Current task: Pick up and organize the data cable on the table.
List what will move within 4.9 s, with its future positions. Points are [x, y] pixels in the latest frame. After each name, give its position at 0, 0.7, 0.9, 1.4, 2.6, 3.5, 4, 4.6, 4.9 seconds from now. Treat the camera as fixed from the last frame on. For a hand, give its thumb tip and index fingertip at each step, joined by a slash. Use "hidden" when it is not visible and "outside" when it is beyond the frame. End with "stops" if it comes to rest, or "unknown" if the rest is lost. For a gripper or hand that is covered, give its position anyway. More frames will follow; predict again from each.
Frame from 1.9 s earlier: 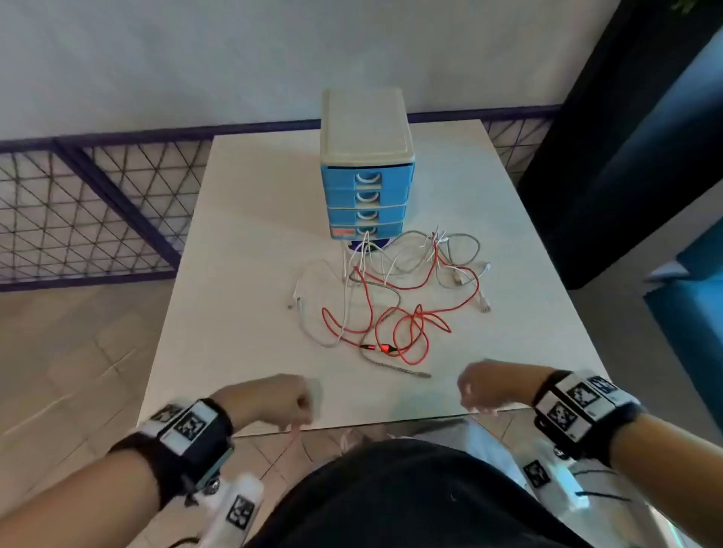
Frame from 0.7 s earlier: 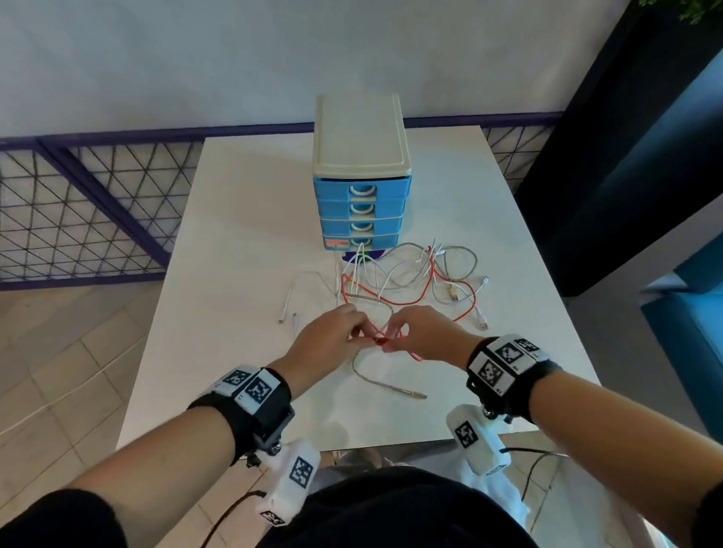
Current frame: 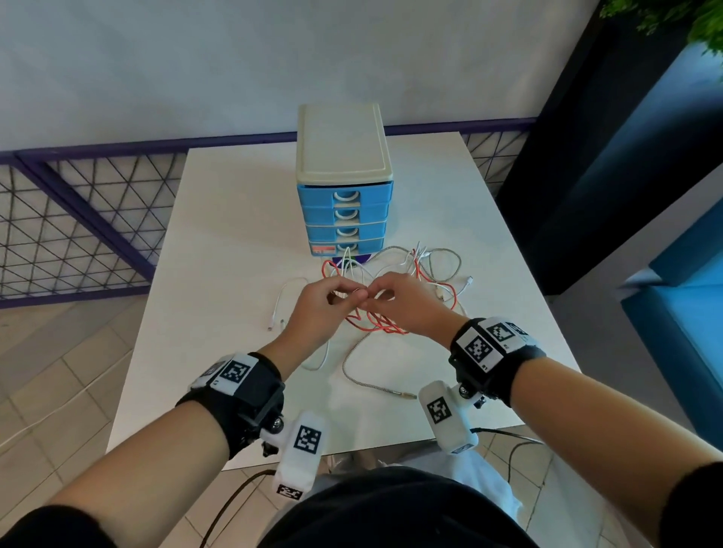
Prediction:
bunch of red, white and grey data cables: [378, 311] [372, 297] [367, 317] [370, 310] [370, 315] [362, 318] [364, 317] [358, 310] [350, 304]
left hand: [364, 293]/[368, 289] [335, 273]/[334, 278] [341, 269]/[344, 271] [296, 255]/[312, 262] [385, 248]/[397, 250] [373, 249]/[379, 244] [355, 255]/[365, 250] [345, 246]/[350, 244] [317, 240]/[323, 237]
right hand: [360, 300]/[367, 302] [351, 321]/[347, 315] [336, 298]/[335, 302] [448, 261]/[442, 272] [400, 231]/[407, 241] [397, 308]/[392, 302] [411, 290]/[405, 301] [400, 248]/[394, 245] [429, 274]/[423, 277]

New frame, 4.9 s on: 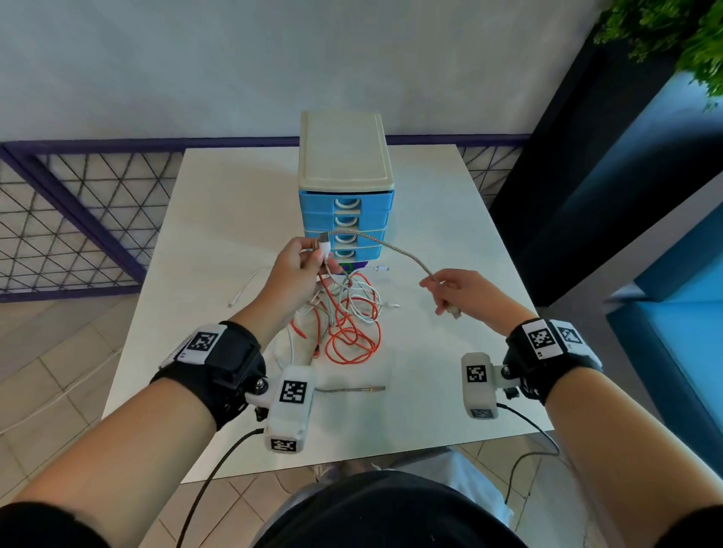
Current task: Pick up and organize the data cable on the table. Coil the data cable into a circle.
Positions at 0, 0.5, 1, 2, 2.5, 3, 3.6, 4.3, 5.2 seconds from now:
bunch of red, white and grey data cables: [348, 311] [348, 308] [346, 310] [352, 304] [339, 291] [333, 293] [321, 317] [310, 283] [301, 286]
left hand: [318, 246]/[324, 244] [340, 230]/[350, 224] [349, 219]/[361, 212] [351, 313]/[360, 315] [330, 322]/[328, 287] [319, 302]/[320, 298] [334, 294]/[333, 288] [297, 297]/[290, 302] [277, 304]/[287, 288]
right hand: [427, 283]/[421, 286] [433, 209]/[419, 210] [381, 232]/[380, 254] [381, 182]/[366, 198] [442, 141]/[423, 157] [453, 144]/[432, 162] [329, 301]/[348, 308] [394, 215]/[397, 237] [355, 260]/[337, 229]

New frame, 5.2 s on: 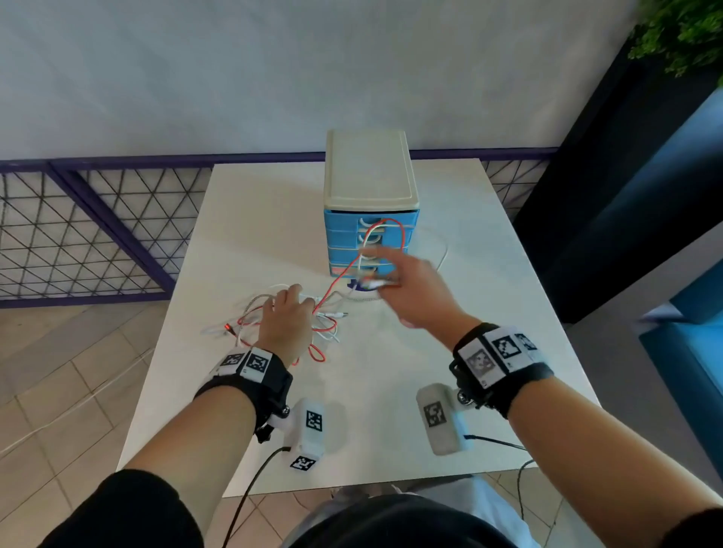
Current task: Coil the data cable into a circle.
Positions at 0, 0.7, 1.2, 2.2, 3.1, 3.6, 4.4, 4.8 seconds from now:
bunch of red, white and grey data cables: [325, 305] [344, 318] [354, 311] [363, 330] [344, 321] [346, 323] [342, 307] [351, 313]
left hand: [300, 321]/[310, 305] [333, 321]/[332, 320] [329, 323]/[321, 318] [343, 341]/[335, 303] [325, 303]/[328, 302] [331, 322]/[326, 313] [290, 311]/[290, 310] [301, 314]/[298, 305]
right hand: [380, 282]/[363, 250] [365, 299]/[378, 318] [412, 276]/[428, 288] [328, 327]/[343, 338] [369, 283]/[366, 290] [369, 275]/[373, 283] [458, 230]/[446, 238] [463, 229]/[451, 240]

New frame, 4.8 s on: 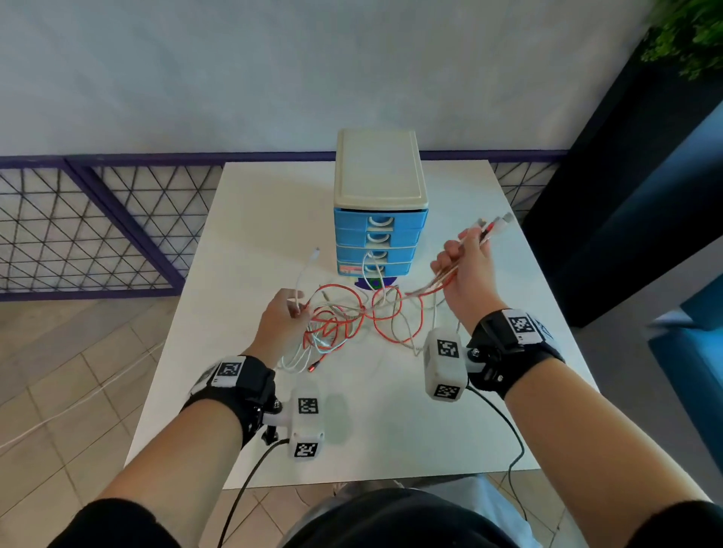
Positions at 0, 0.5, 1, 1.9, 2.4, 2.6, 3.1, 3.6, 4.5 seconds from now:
bunch of red, white and grey data cables: [359, 311] [350, 322] [356, 329] [366, 327] [361, 326] [359, 315] [362, 316] [382, 334] [371, 284]
left hand: [310, 310]/[306, 301] [299, 279]/[298, 292] [294, 308]/[267, 290] [424, 308]/[419, 298] [367, 246]/[377, 262] [338, 216]/[354, 231] [281, 185]/[297, 196] [387, 311]/[368, 307] [350, 191]/[360, 204]
right hand: [472, 229]/[460, 239] [383, 325]/[394, 320] [417, 269]/[419, 286] [403, 224]/[389, 250] [365, 262]/[340, 269] [344, 321]/[348, 318] [397, 323]/[403, 329] [395, 314]/[387, 305] [402, 317]/[420, 301]

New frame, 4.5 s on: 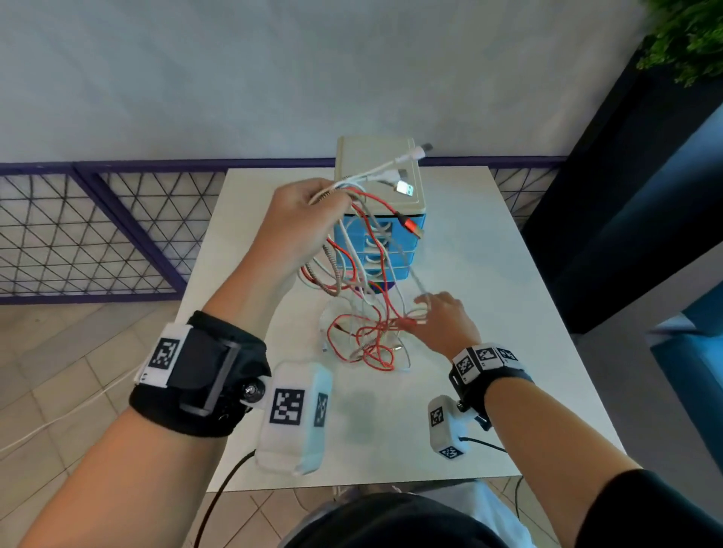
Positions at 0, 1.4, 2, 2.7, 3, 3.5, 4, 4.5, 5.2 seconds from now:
bunch of red, white and grey data cables: [367, 288] [369, 320] [365, 321] [361, 327] [360, 328] [357, 312] [358, 317] [363, 320] [360, 326]
left hand: [345, 196]/[354, 209] [381, 271]/[393, 280] [353, 234]/[358, 227] [381, 240]/[396, 228] [382, 236]/[395, 239] [411, 300]/[411, 319] [391, 347]/[410, 333] [286, 297]/[291, 293] [317, 324]/[306, 334]
right hand: [400, 321]/[418, 305] [375, 227]/[357, 225] [368, 271]/[351, 262] [361, 277]/[346, 289] [361, 274]/[350, 284] [392, 228]/[374, 243] [413, 226]/[406, 247] [390, 251]/[387, 270] [377, 263]/[375, 281]

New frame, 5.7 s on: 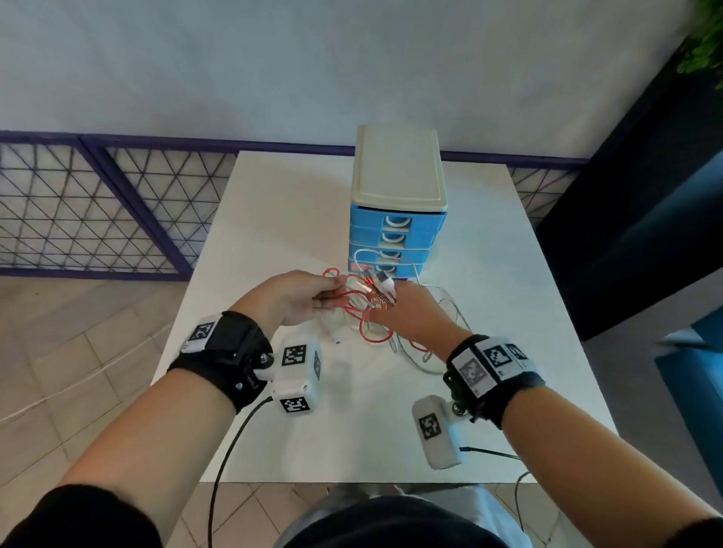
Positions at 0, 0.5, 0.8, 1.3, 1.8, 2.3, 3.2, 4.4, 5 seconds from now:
bunch of red, white and grey data cables: [371, 307] [378, 309] [384, 319] [399, 313] [405, 311] [409, 309] [379, 326] [393, 347] [389, 348]
left hand: [344, 279]/[345, 284] [351, 299]/[349, 290] [314, 285]/[314, 286] [334, 282]/[344, 277] [410, 282]/[403, 306] [403, 333]/[406, 321] [427, 214]/[419, 179] [423, 282]/[413, 317] [416, 289]/[404, 323]
right hand: [367, 310]/[384, 309] [387, 289]/[399, 297] [394, 294]/[409, 306] [443, 180]/[442, 205] [442, 194]/[424, 206] [438, 188]/[415, 197] [387, 245]/[391, 246] [462, 180]/[445, 195] [485, 170]/[480, 197]

